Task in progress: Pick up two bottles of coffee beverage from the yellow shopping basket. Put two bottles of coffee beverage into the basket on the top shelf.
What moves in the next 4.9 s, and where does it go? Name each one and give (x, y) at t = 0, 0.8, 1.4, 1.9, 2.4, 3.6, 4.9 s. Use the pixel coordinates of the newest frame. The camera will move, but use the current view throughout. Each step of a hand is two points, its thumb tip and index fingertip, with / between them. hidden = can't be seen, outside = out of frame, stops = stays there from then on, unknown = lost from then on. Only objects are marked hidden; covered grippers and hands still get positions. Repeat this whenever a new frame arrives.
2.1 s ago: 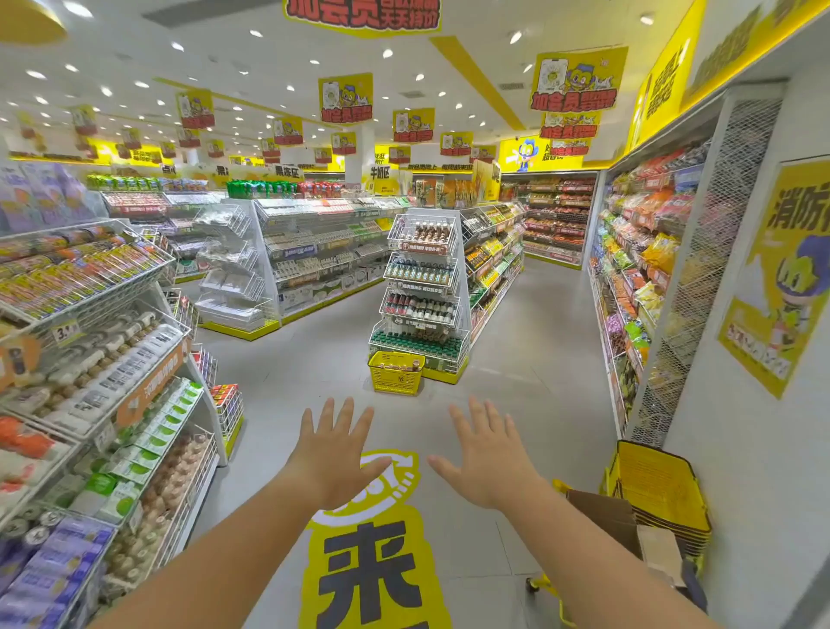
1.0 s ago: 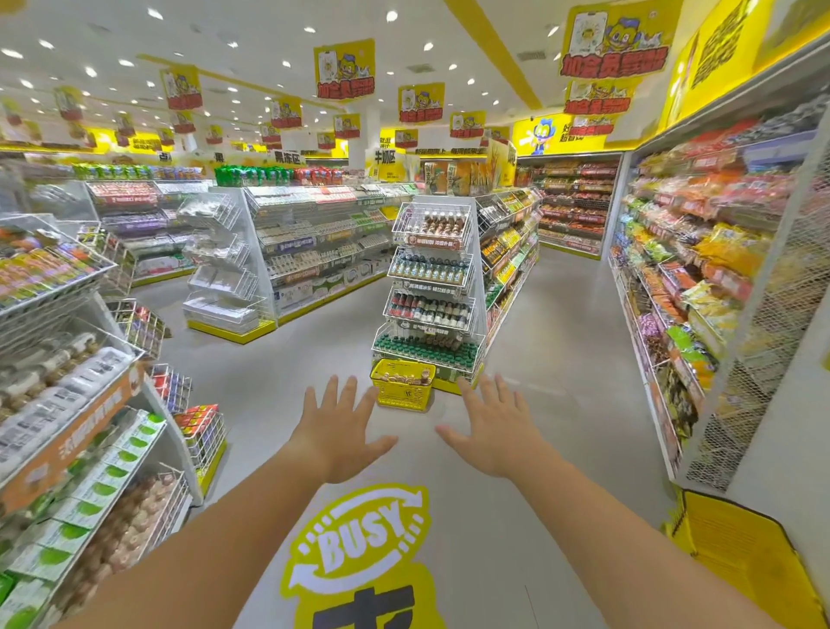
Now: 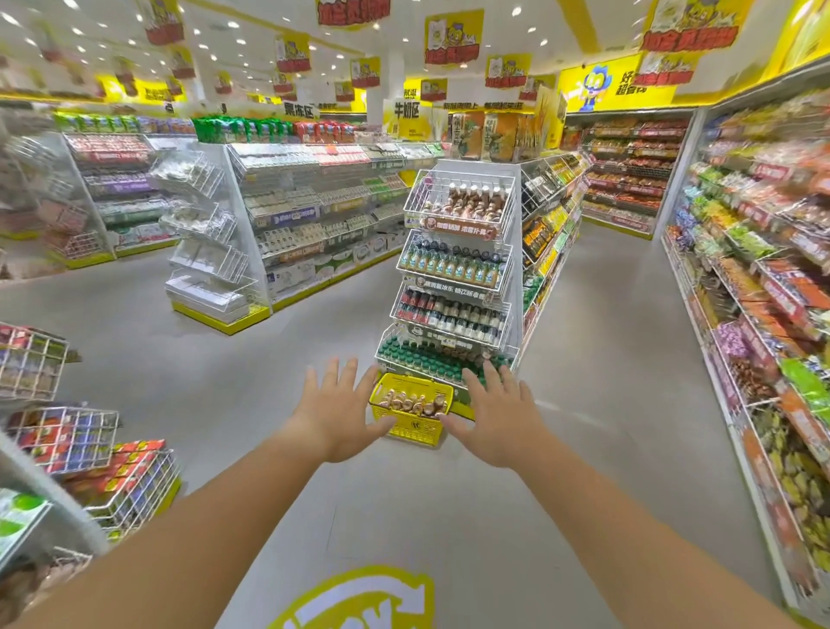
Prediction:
brown Nescafe coffee bottle: hidden hidden hidden hidden (402, 373) (404, 379) (416, 199)
brown Nescafe coffee bottle: hidden hidden hidden hidden (431, 378) (432, 383) (438, 203)
left hand: (394, 412)/(372, 358) (401, 286)/(395, 269) (410, 282)/(403, 271) (404, 319)/(401, 315) (405, 374)/(399, 373) (407, 382)/(403, 383) (418, 207)/(419, 203)
right hand: (443, 411)/(467, 363) (425, 299)/(440, 282) (424, 285)/(437, 276) (419, 324)/(430, 321) (424, 379)/(434, 375) (428, 388)/(432, 386) (431, 209)/(438, 204)

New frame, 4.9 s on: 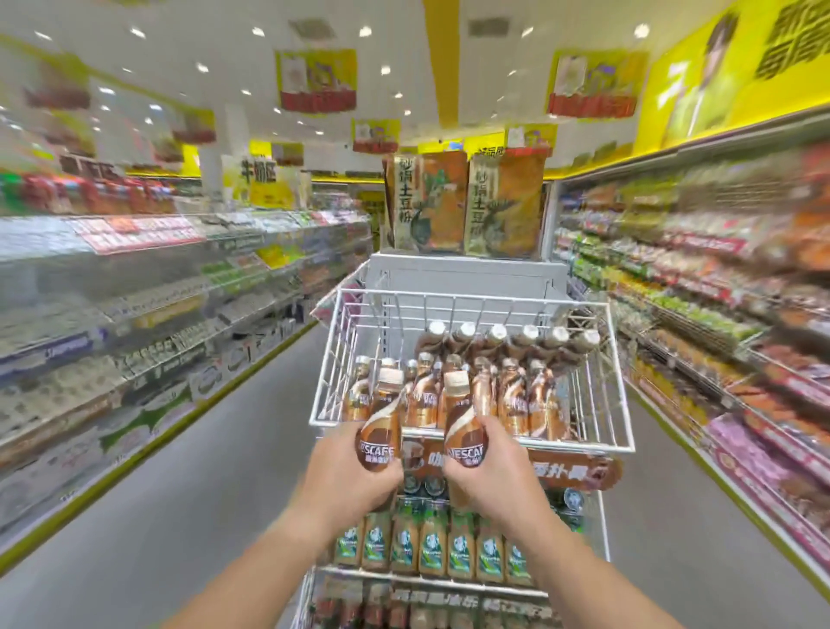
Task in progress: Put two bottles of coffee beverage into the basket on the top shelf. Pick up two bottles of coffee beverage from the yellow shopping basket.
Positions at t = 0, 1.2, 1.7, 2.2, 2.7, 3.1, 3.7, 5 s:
brown Nescafe coffee bottle: (380, 434) (363, 377) stops
brown Nescafe coffee bottle: (463, 434) (390, 382) (389, 389) stops
left hand: (397, 471)/(394, 450) (364, 396)/(360, 392) (367, 398)/(351, 387) (365, 406)/(359, 391) (365, 397)/(363, 386) (372, 409)/(366, 370) (416, 543)/(387, 474) outside
right hand: (442, 460)/(462, 436) (380, 392)/(396, 390) (378, 393)/(402, 394) (384, 399)/(406, 395) (388, 393)/(404, 380) (396, 403)/(417, 369) (455, 546)/(467, 478) outside

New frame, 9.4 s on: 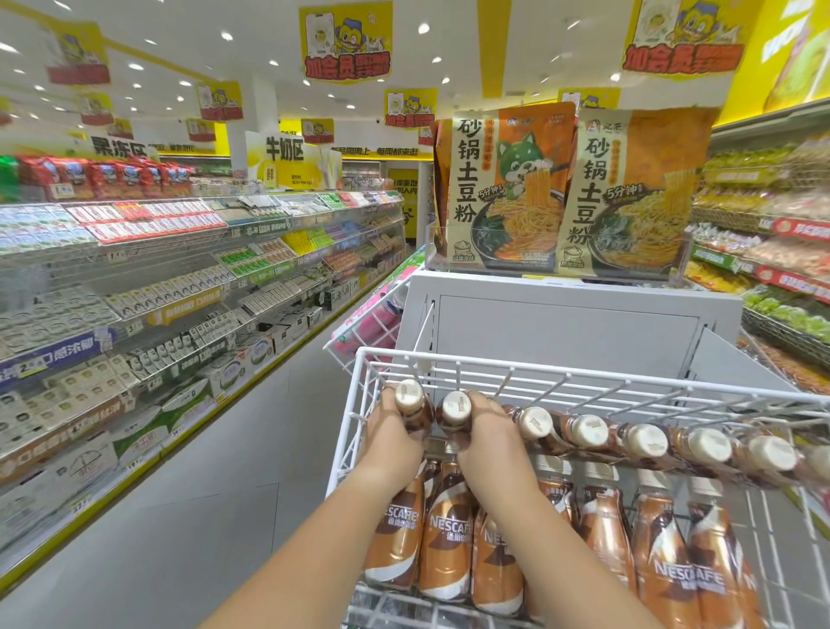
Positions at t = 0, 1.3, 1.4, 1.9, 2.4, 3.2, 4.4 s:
brown Nescafe coffee bottle: (412, 406) (390, 408) stops
left hand: (417, 433)/(408, 396) (413, 497)/(401, 435) (407, 506)/(408, 437) (427, 613)/(417, 509) outside outside outside
right hand: (466, 434)/(457, 403) (456, 488)/(476, 419) (447, 506)/(470, 433) outside/(520, 520) outside outside outside

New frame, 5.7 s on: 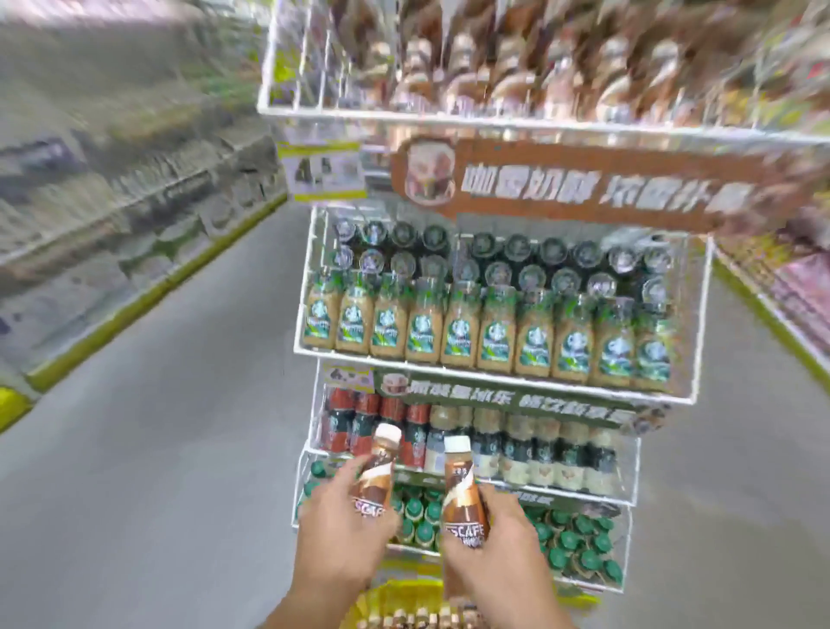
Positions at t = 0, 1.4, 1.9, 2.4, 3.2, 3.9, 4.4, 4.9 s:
brown Nescafe coffee bottle: (375, 480) outside (359, 49) (384, 60) (376, 67) stops
brown Nescafe coffee bottle: (462, 506) (460, 18) (406, 58) (430, 68) stops
left hand: (396, 508)/(381, 462) outside (373, 68)/(364, 51) (402, 62)/(371, 47) (382, 57)/(366, 8) (482, 136)/(426, 11) (487, 450)/(429, 335) outside/(395, 619)
right hand: (442, 533)/(455, 511) (440, 25)/(465, 21) (389, 52)/(409, 62) (410, 65)/(432, 60) (432, 52)/(472, 18) (546, 136)/(587, 21) (552, 455)/(566, 348) outside

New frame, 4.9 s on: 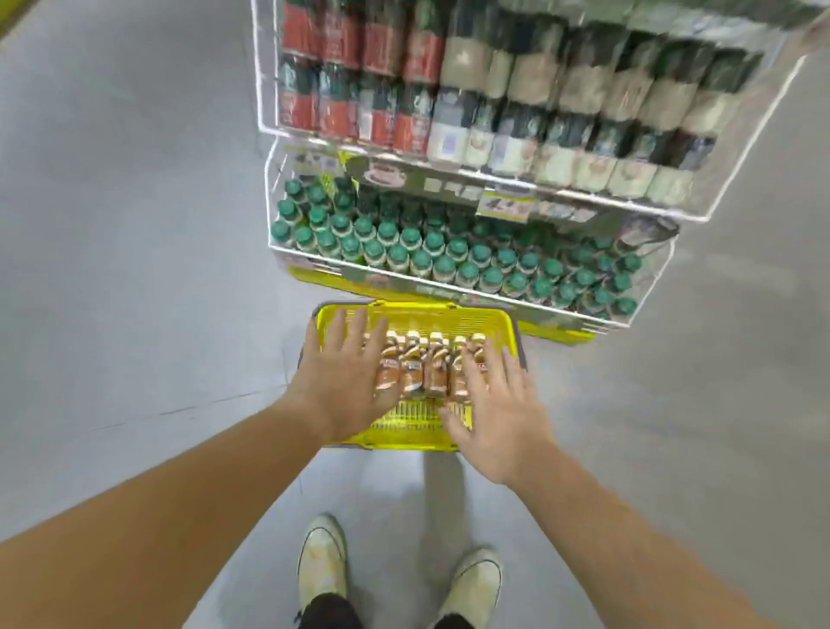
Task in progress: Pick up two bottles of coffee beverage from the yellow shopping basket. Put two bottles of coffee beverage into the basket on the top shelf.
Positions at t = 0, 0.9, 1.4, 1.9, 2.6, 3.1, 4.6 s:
brown Nescafe coffee bottle: (350, 366) (365, 360) (360, 355) (363, 282) hidden hidden hidden
brown Nescafe coffee bottle: (437, 367) (431, 363) (425, 358) (456, 286) hidden hidden hidden
left hand: (400, 377)/(378, 314) (376, 370)/(354, 367) (371, 365)/(363, 368) (378, 320)/(372, 300) unknown
right hand: (442, 404)/(467, 344) (422, 360)/(437, 362) (418, 361)/(430, 352) (448, 307)/(456, 296) unknown

